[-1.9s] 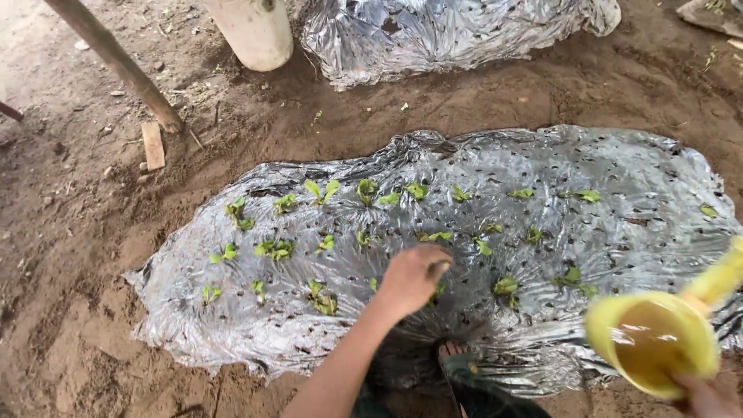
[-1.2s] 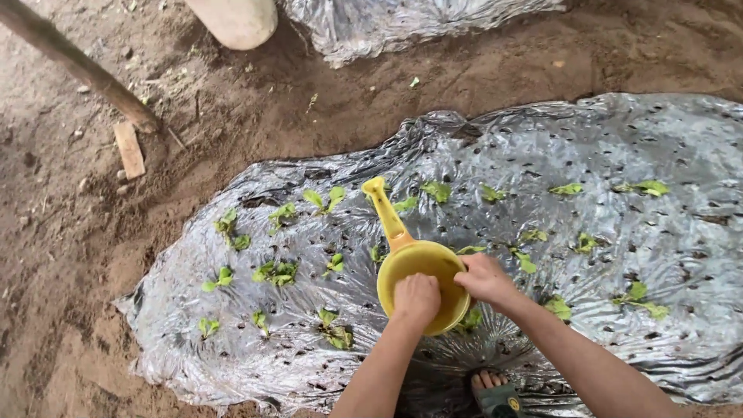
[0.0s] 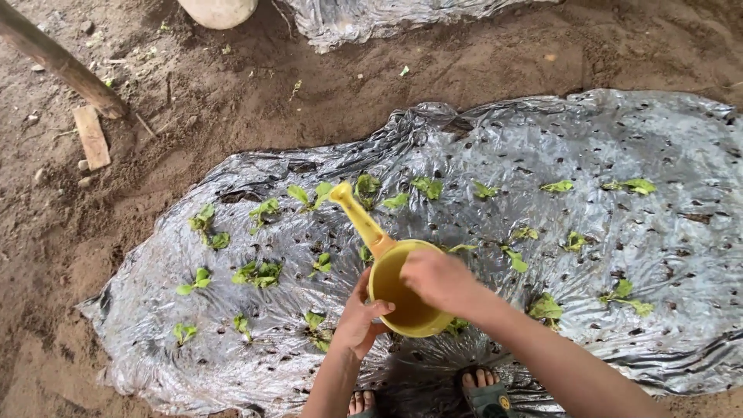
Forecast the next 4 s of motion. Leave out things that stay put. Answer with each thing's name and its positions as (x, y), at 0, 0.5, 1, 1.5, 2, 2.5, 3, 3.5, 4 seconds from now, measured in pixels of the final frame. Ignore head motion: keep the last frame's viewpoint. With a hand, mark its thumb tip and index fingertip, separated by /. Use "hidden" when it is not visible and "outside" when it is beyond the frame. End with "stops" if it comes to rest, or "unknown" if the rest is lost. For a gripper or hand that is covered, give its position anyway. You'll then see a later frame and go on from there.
yellow plastic water dipper: (411, 287) (389, 275) (394, 264) (421, 255) (465, 265) (468, 271) (462, 267) (455, 271) (468, 281)
left hand: (395, 308)/(375, 269) (376, 303)/(357, 269) (382, 295)/(353, 259) (410, 291)/(371, 256) (452, 313)/(407, 259) (462, 320)/(408, 262) (452, 314)/(402, 257) (442, 316)/(394, 264) (454, 325)/(409, 264)
right hand: (404, 275)/(416, 287) (391, 295)/(395, 291) (439, 222)/(430, 207) (580, 164)/(569, 139) (425, 269)/(423, 272) (450, 281)/(448, 274) (628, 184)/(628, 164) (707, 163)/(703, 131) (443, 270)/(433, 265)

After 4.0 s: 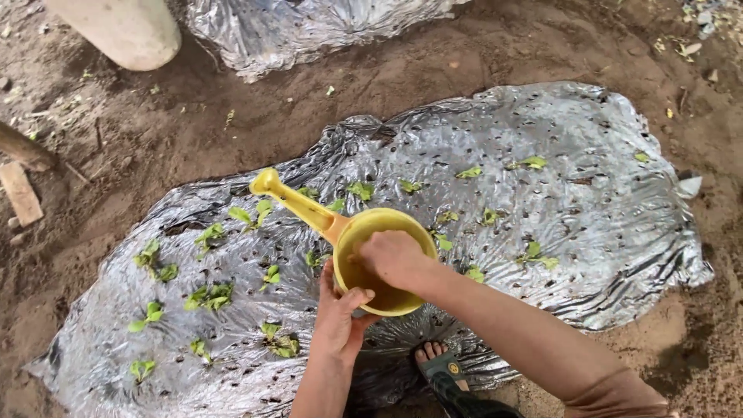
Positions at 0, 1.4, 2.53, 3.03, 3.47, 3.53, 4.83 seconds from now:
yellow plastic water dipper: (384, 261) (390, 265) (253, 284) (302, 270) (298, 266) (293, 270) (337, 279)
left hand: (372, 298)/(337, 257) (378, 300)/(345, 263) (247, 325)/(217, 297) (294, 311)/(267, 277) (287, 309)/(264, 280) (285, 310)/(260, 283) (324, 314)/(295, 282)
right hand: (368, 258)/(361, 256) (390, 252)/(381, 241) (288, 181)/(284, 171) (301, 286)/(301, 282) (269, 238)/(256, 227) (290, 203)/(277, 188) (498, 237)/(500, 216)

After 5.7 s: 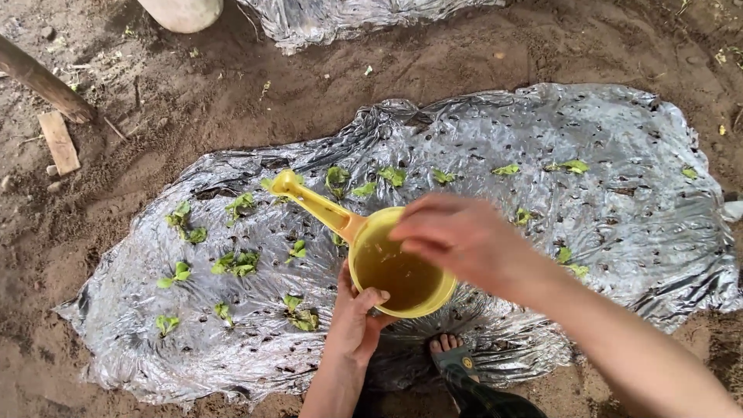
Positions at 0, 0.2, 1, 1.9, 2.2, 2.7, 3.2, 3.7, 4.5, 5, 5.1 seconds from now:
yellow plastic water dipper: (402, 261) (396, 266) (396, 265) (350, 263) (356, 262) (376, 263) (381, 271) (376, 338) (379, 286) (376, 293) (376, 292)
left hand: (388, 298)/(356, 257) (382, 301)/(350, 262) (382, 298)/(355, 262) (338, 301)/(315, 269) (343, 298)/(319, 266) (358, 297)/(336, 261) (350, 284)/(357, 240) (357, 320)/(368, 265) (380, 281)/(382, 287) (385, 298)/(392, 284) (380, 300)/(393, 274)
right hand: (405, 246)/(385, 242) (574, 226)/(568, 218) (402, 268)/(401, 271) (443, 259)/(438, 259) (514, 259)/(494, 224) (420, 227)/(420, 187) (406, 215)/(351, 195) (421, 266)/(429, 266) (448, 298)/(455, 298) (446, 304)/(453, 304) (444, 304)/(455, 307)

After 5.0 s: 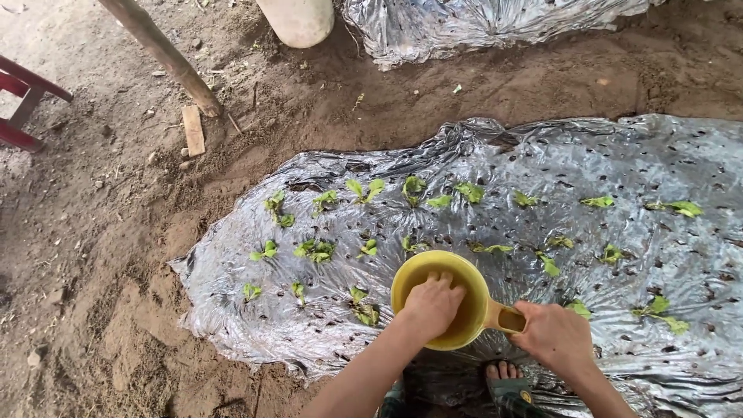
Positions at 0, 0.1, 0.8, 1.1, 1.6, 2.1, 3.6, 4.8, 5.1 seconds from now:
left hand: (450, 306)/(458, 294) (446, 307)/(463, 285) (413, 294)/(448, 268) (264, 214)/(265, 188) (210, 275)/(184, 243) (424, 319)/(445, 299) (434, 308)/(448, 288) (220, 202)/(210, 161) (370, 271)/(378, 235)
right hand: (514, 327)/(522, 328) (511, 326)/(523, 331) (504, 328)/(508, 324) (502, 328)/(509, 326) (499, 325)/(510, 327) (494, 323)/(507, 331) (484, 324)/(505, 334) (486, 335)/(505, 330) (487, 331)/(505, 329)

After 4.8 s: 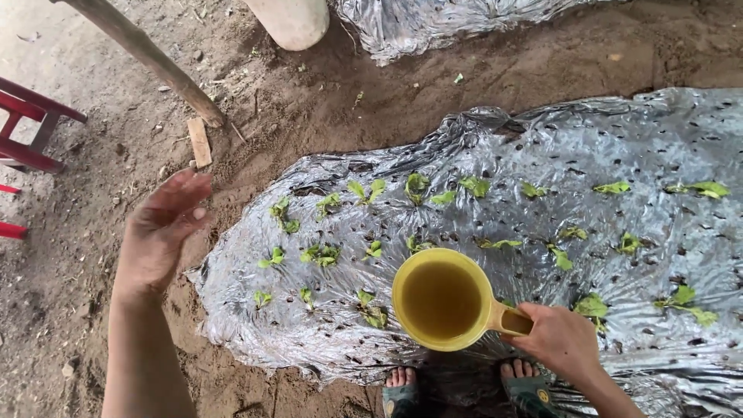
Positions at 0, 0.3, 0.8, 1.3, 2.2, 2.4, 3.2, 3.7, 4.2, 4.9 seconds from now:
yellow plastic water dipper: (445, 300) (443, 295) (448, 299) (450, 300) (450, 298) (453, 298) (450, 298) (454, 297) (450, 294) (447, 277)
left hand: (218, 217)/(205, 177) (371, 277)/(378, 240) (411, 276)/(430, 253) (207, 219)/(203, 201) (441, 323)/(459, 307) (440, 319)/(471, 287) (379, 286)/(386, 249) (439, 292)/(459, 267) (266, 249)/(251, 217) (437, 305)/(427, 292)
right hand: (499, 334)/(519, 328) (499, 330)/(519, 327) (501, 336)/(524, 332) (505, 331)/(524, 328) (505, 332)/(526, 330) (506, 333)/(529, 327) (509, 333)/(522, 325) (508, 335)/(529, 328) (508, 333)/(524, 325) (497, 316)/(525, 316)

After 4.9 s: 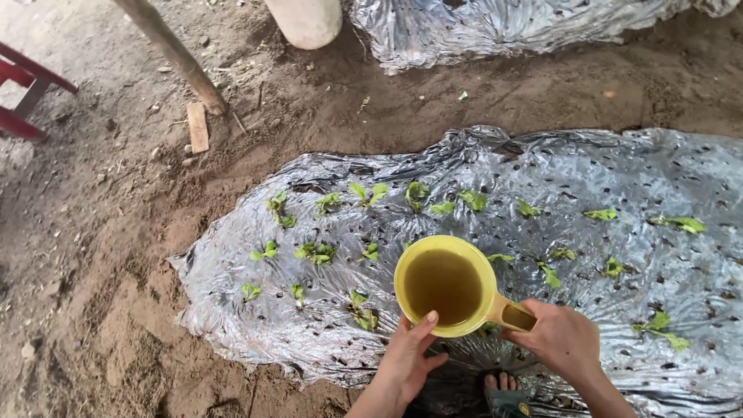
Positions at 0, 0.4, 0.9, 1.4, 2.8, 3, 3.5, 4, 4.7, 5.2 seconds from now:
yellow plastic water dipper: (447, 287) (419, 282) (327, 309) (273, 337) (263, 319) (261, 319) (263, 320) (251, 327) (273, 319) (267, 319)
left hand: (438, 312)/(425, 300) (427, 318)/(405, 299) (379, 298)/(392, 293) (306, 343)/(325, 347) (284, 368)/(306, 373) (282, 367)/(306, 368) (287, 366)/(305, 373) (274, 370)/(298, 371) (293, 363)/(308, 371) (290, 367)/(305, 379)
right hand: (493, 329)/(519, 330) (473, 326)/(497, 324) (408, 364)/(405, 337) (312, 338)/(317, 335) (329, 230)/(320, 230) (353, 268)/(348, 251) (268, 329)/(261, 329) (306, 276)/(303, 277) (267, 335)/(261, 326) (257, 335)/(250, 330)

